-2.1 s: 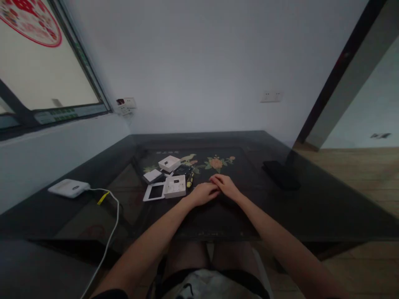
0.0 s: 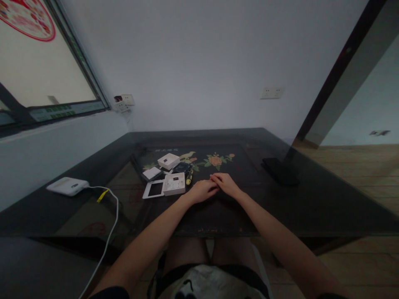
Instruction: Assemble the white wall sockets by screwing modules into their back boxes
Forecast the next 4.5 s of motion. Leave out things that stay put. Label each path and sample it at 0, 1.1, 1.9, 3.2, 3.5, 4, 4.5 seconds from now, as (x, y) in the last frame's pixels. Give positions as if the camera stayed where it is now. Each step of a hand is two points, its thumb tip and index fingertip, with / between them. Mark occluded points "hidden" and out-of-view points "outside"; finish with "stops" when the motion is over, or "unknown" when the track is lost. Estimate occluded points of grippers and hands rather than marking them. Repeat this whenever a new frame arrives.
white socket back box: (175, 183) (175, 183) (175, 183) (178, 184) (188, 184) (210, 183) (221, 184)
white socket back box: (169, 161) (169, 161) (169, 161) (173, 164) (182, 164) (202, 164) (212, 164)
white faceplate frame: (154, 189) (154, 189) (154, 189) (154, 189) (164, 191) (188, 191) (199, 191)
left hand: (217, 191)/(219, 190) (217, 191)/(219, 190) (193, 172)/(196, 169) (164, 169)/(164, 166) (172, 169)/(173, 165) (193, 167)/(193, 165) (202, 166)/(203, 163)
right hand: (210, 176)/(211, 183) (211, 177)/(211, 184) (210, 176)/(208, 178) (180, 179)/(177, 174) (192, 177)/(188, 173) (215, 176)/(208, 173) (225, 176)/(219, 172)

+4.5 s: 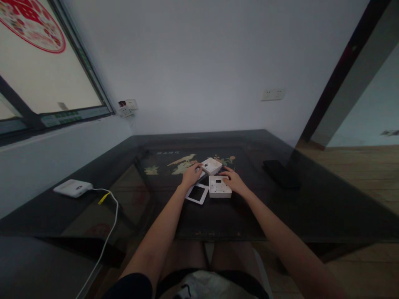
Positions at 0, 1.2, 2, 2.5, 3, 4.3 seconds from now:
white socket back box: (211, 166) (210, 166) (207, 166) (207, 152) (191, 160) (193, 161)
left hand: (201, 169)/(202, 165) (191, 174)/(184, 162) (193, 172)/(189, 165) (193, 172)/(191, 166) (193, 174)/(189, 168) (187, 172)/(182, 170)
right hand: (224, 179)/(218, 174) (234, 175)/(233, 176) (207, 172)/(212, 160) (207, 157)/(212, 149) (191, 166)/(195, 155) (218, 194)/(214, 183)

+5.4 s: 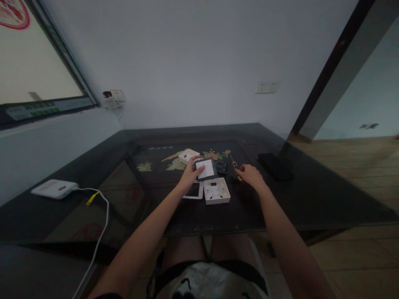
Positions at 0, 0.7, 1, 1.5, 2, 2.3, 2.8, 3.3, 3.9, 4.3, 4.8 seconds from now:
dark grey switch module: (205, 169) (211, 172) (216, 182) (217, 184) (218, 185) stops
yellow and black screwdriver: (237, 173) (236, 153) (237, 153) (238, 155) (255, 171) (252, 173) (243, 170) (251, 181) (250, 188) (250, 186) (257, 181)
white switch rocker: (208, 168) (214, 170) (220, 180) (220, 183) (221, 184) (221, 184) (221, 185) (221, 185) (221, 185) (221, 184) (186, 168)
white switch rocker: (201, 169) (206, 171) (211, 180) (211, 183) hidden hidden hidden hidden hidden hidden (211, 185)
left hand: (205, 166)/(200, 157) (215, 185)/(211, 161) (219, 194)/(218, 171) (220, 196)/(218, 176) (224, 195)/(224, 176) (223, 196)/(224, 177) (224, 194)/(225, 178) (224, 193)/(224, 179) (224, 193)/(224, 179) (225, 193)/(224, 178) (191, 169)/(185, 165)
right hand: (235, 170)/(239, 174) (240, 154)/(240, 157) (241, 155)/(241, 157) (241, 154)/(242, 156) (262, 162)/(265, 164) (257, 164)/(262, 165) (243, 165)/(247, 164) (257, 173)/(260, 175) (251, 190)/(249, 188) (252, 186)/(251, 185) (259, 181)/(261, 177)

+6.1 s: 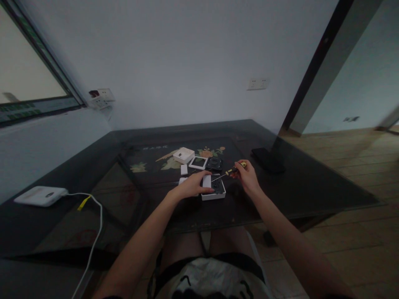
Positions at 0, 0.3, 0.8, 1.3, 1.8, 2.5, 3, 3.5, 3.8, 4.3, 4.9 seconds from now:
dark grey switch module: (214, 184) (214, 184) (214, 185) (212, 184) (212, 184) (212, 184) (213, 184) (212, 184) (212, 184) (210, 181) (212, 175)
yellow and black screwdriver: (233, 170) (232, 171) (231, 173) (233, 167) (239, 162) (234, 168) hidden hidden hidden hidden (230, 177)
white switch rocker: (207, 182) (207, 181) (207, 182) (177, 164) (177, 171) stops
left hand: (213, 192)/(213, 175) (213, 191)/(212, 175) (213, 191)/(212, 176) (184, 168)/(181, 159) (181, 175)/(180, 166) (203, 180)/(208, 174) (206, 189)/(207, 173) (207, 198)/(207, 173) (207, 197)/(207, 172) (208, 194)/(205, 165) (201, 177)/(202, 169)
right hand: (234, 162)/(239, 163) (232, 163)/(238, 165) (231, 164)/(237, 166) (238, 159)/(241, 161) (243, 160)/(248, 160) (235, 174)/(232, 173) (221, 182)/(219, 173) (217, 194)/(213, 175) (217, 193)/(215, 176) (217, 193)/(219, 179) (218, 189)/(224, 180)

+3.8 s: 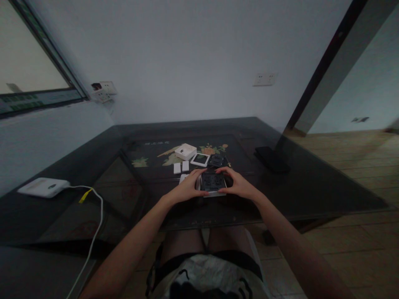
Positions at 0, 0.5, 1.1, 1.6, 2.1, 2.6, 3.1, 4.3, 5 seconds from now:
dark grey switch module: (213, 181) (212, 179) (214, 173) (212, 175) (215, 172) (219, 174) (214, 181) stops
left hand: (208, 194)/(209, 169) (209, 192)/(207, 162) (202, 175)/(204, 166) (204, 174)/(198, 176) (201, 170)/(200, 165) (206, 191)/(206, 172) (208, 195)/(208, 170) (209, 191)/(211, 173) (208, 191)/(211, 173)
right hand: (219, 191)/(216, 173) (219, 191)/(221, 177) (219, 187)/(227, 178) (217, 190)/(217, 169) (219, 185)/(221, 163) (223, 183)/(223, 168) (219, 190)/(218, 175) (223, 191)/(218, 172) (223, 192)/(222, 177)

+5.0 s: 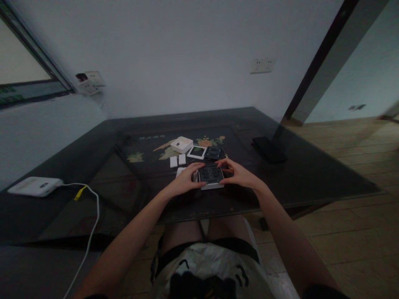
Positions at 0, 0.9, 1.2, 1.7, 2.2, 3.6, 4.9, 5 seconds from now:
left hand: (206, 184)/(208, 166) (195, 170)/(196, 157) (188, 171)/(189, 164) (182, 168)/(183, 163) (189, 163)/(185, 163) (214, 165)/(216, 164) stops

